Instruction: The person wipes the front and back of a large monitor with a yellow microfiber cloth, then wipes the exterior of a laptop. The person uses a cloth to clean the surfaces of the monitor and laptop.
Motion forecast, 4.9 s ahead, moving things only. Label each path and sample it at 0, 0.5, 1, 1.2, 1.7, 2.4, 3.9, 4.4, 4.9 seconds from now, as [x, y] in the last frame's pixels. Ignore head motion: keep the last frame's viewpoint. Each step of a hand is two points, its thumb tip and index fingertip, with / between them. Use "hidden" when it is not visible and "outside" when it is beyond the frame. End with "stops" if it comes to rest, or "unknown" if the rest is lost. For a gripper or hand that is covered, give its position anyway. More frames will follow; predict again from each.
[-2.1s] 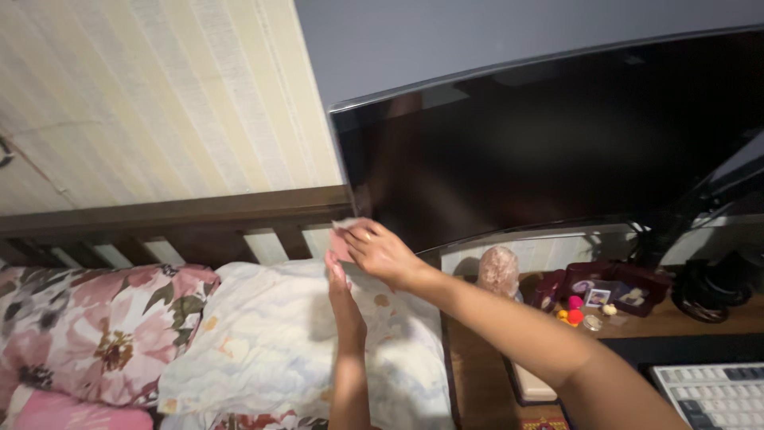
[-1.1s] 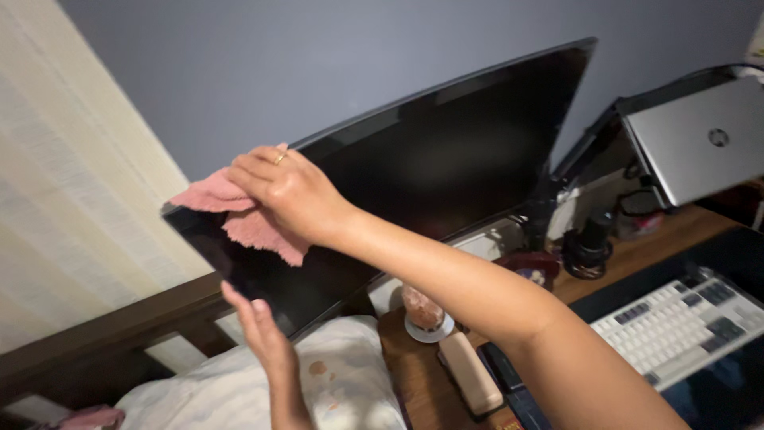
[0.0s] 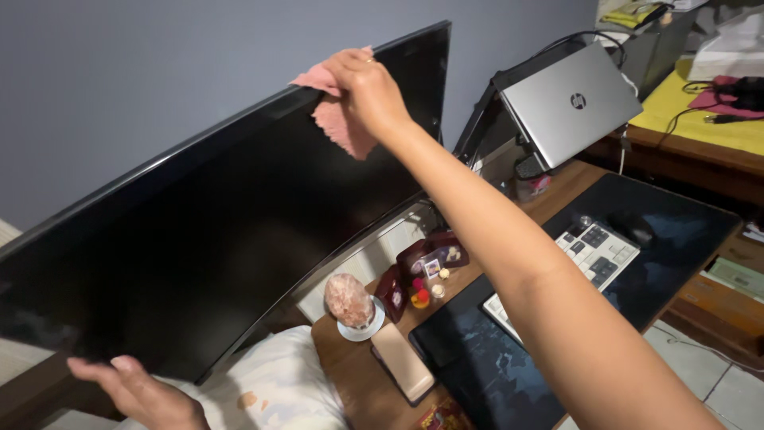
pink cloth: [337, 110] [419, 40] [534, 118] [587, 125] [656, 165] [624, 191] hidden hidden hidden
yellow and grey microfiber cloth: [633, 14] [633, 14] [633, 14] [633, 14] [633, 14] [633, 14] [633, 14] [633, 14] outside
clear-framed eyeglasses: hidden hidden hidden hidden hidden hidden outside outside [651, 2]
left hand: [123, 350]/[71, 370] [222, 317]/[153, 344] [398, 220]/[348, 210] [492, 179]/[451, 156] [636, 139]/[611, 100] [622, 161]/[617, 148] [677, 57]/[660, 33] [657, 70]/[645, 44] [663, 71]/[649, 48]
right hand: [347, 81]/[329, 68] [433, 51]/[422, 31] [559, 89]/[532, 79] [609, 83]/[586, 77] [684, 124]/[659, 115] [642, 174]/[639, 167] [621, 36]/[622, 18] [609, 29]/outside outside

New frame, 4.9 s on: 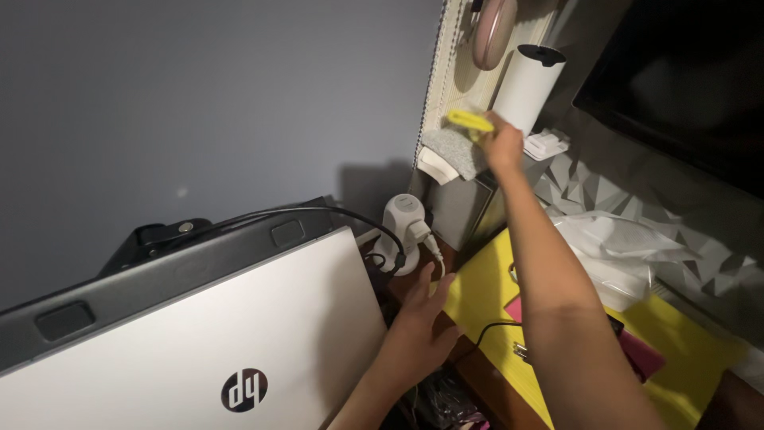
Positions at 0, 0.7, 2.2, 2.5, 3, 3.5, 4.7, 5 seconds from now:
yellow and grey microfiber cloth: [473, 123] [446, 258] [459, 307] [466, 323] [476, 363] outside outside outside
clear-framed eyeglasses: [479, 179] [471, 252] [490, 264] [496, 268] [479, 279] stops
left hand: [460, 332]/[449, 275] [449, 278]/[460, 266] [455, 310]/[455, 298] [459, 327]/[462, 318] [465, 386]/[478, 359] outside outside outside
right hand: [486, 136]/[485, 117] [470, 304]/[467, 270] [487, 291]/[481, 272] [491, 288]/[492, 269] [507, 333]/[494, 315] outside outside unknown

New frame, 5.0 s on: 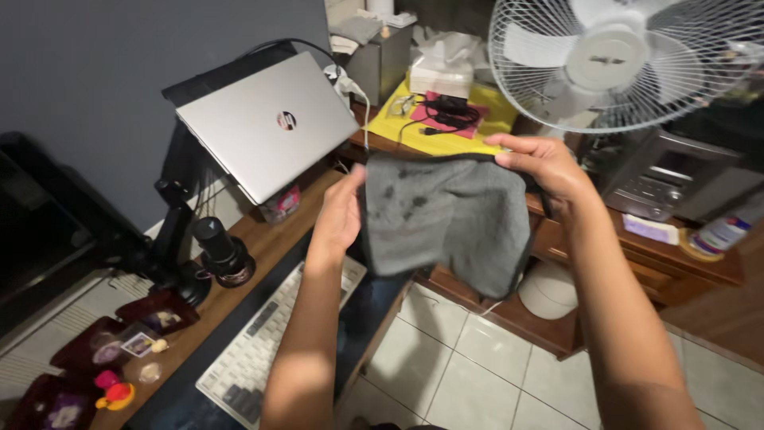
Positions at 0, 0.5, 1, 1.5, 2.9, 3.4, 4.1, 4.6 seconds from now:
yellow and grey microfiber cloth: [444, 221] [462, 272] [416, 292] [381, 252] [303, 281] [344, 299] [336, 343] [328, 254]
left hand: [366, 178]/[386, 179] [435, 245]/[442, 235] [353, 225]/[370, 197] [260, 276]/[325, 260] [108, 252]/[139, 235] [202, 282]/[224, 241] [307, 344]/[306, 330] [352, 301]/[314, 260]
right hand: [499, 160]/[490, 143] [509, 221]/[505, 202] [434, 254]/[419, 244] [428, 210]/[418, 177] [416, 216]/[404, 207] [405, 225]/[398, 210] [352, 232]/[343, 223] [317, 214]/[307, 195]

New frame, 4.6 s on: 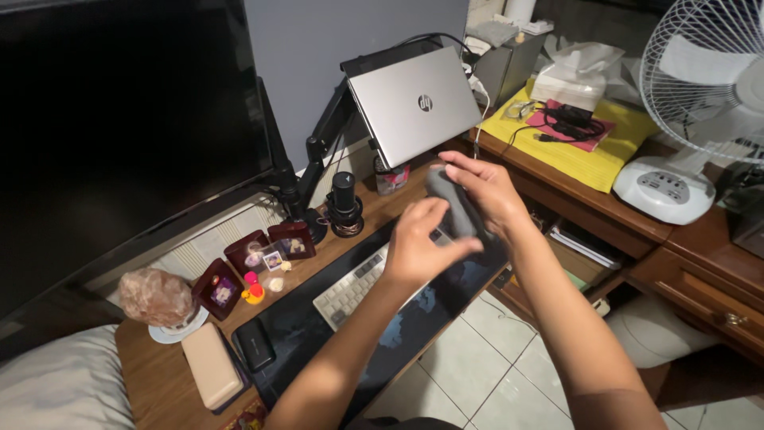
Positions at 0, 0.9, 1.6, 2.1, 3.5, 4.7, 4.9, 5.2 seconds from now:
yellow and grey microfiber cloth: [456, 205] [433, 229] [460, 249] [399, 202] [231, 75] outside outside outside
left hand: [475, 245]/[448, 205] [394, 156]/[404, 153] [431, 168]/[443, 135] [372, 142]/[368, 156] outside outside outside outside
right hand: [450, 172]/[442, 156] [509, 187]/[499, 157] [479, 150]/[481, 161] [431, 227]/[408, 216] [183, 88]/[207, 55] outside outside outside

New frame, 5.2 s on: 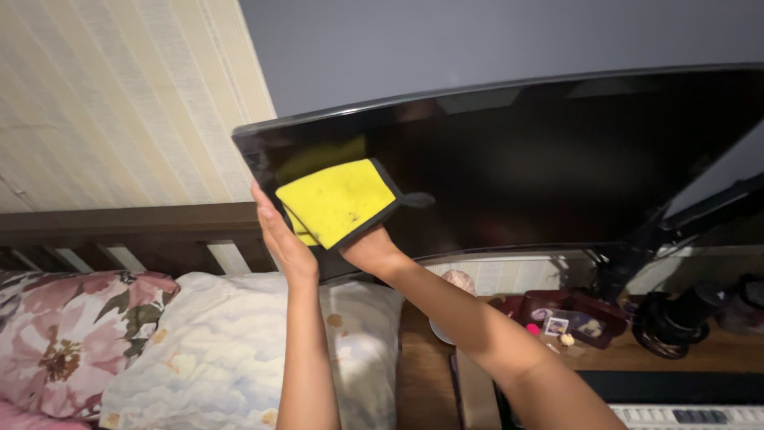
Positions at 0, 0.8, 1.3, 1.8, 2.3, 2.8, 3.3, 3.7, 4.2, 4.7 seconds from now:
yellow and grey microfiber cloth: [340, 201] [584, 145] [652, 202] [587, 239] [496, 237] [417, 263] [430, 258] [487, 238] [582, 209] [685, 167]
left hand: [263, 210]/[257, 182] [274, 209]/[252, 184] [278, 208]/[252, 185] [279, 208]/[253, 185] [277, 206]/[255, 182] [276, 209]/[258, 181] stops
right hand: [332, 226]/[323, 205] [530, 164]/[558, 127] [603, 188]/[656, 176] [580, 215]/[608, 227] [486, 219]/[516, 228] [396, 248]/[425, 246] [411, 245]/[440, 239] [469, 219]/[505, 219] [555, 187]/[603, 187] [619, 148]/[692, 131]

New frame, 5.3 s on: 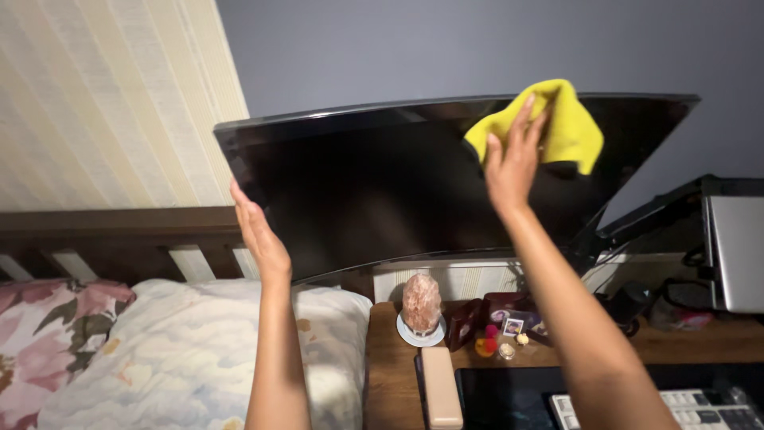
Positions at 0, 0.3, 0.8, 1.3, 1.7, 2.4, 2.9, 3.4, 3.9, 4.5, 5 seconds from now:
yellow and grey microfiber cloth: [543, 127] [487, 130] [416, 124] [296, 127] [290, 186] [314, 274] [343, 281] [419, 257] [481, 248] [553, 251] [578, 233]
left hand: [249, 206]/[233, 181] [241, 204]/[233, 176] [218, 203]/[239, 171] [217, 205]/[240, 175] [209, 207]/[231, 176] [214, 207]/[238, 178] [216, 209]/[235, 181] [213, 210]/[234, 179] [202, 217]/[217, 186] [206, 214]/[217, 182] [211, 217]/[211, 189]
right hand: [489, 134]/[530, 98] [437, 146]/[457, 106] [375, 151]/[371, 115] [283, 164]/[261, 134] [290, 212]/[276, 191] [312, 287]/[304, 271] [346, 297]/[337, 282] [418, 274]/[414, 269] [479, 268]/[477, 263] [545, 269]/[544, 264] [571, 242]/[561, 233]

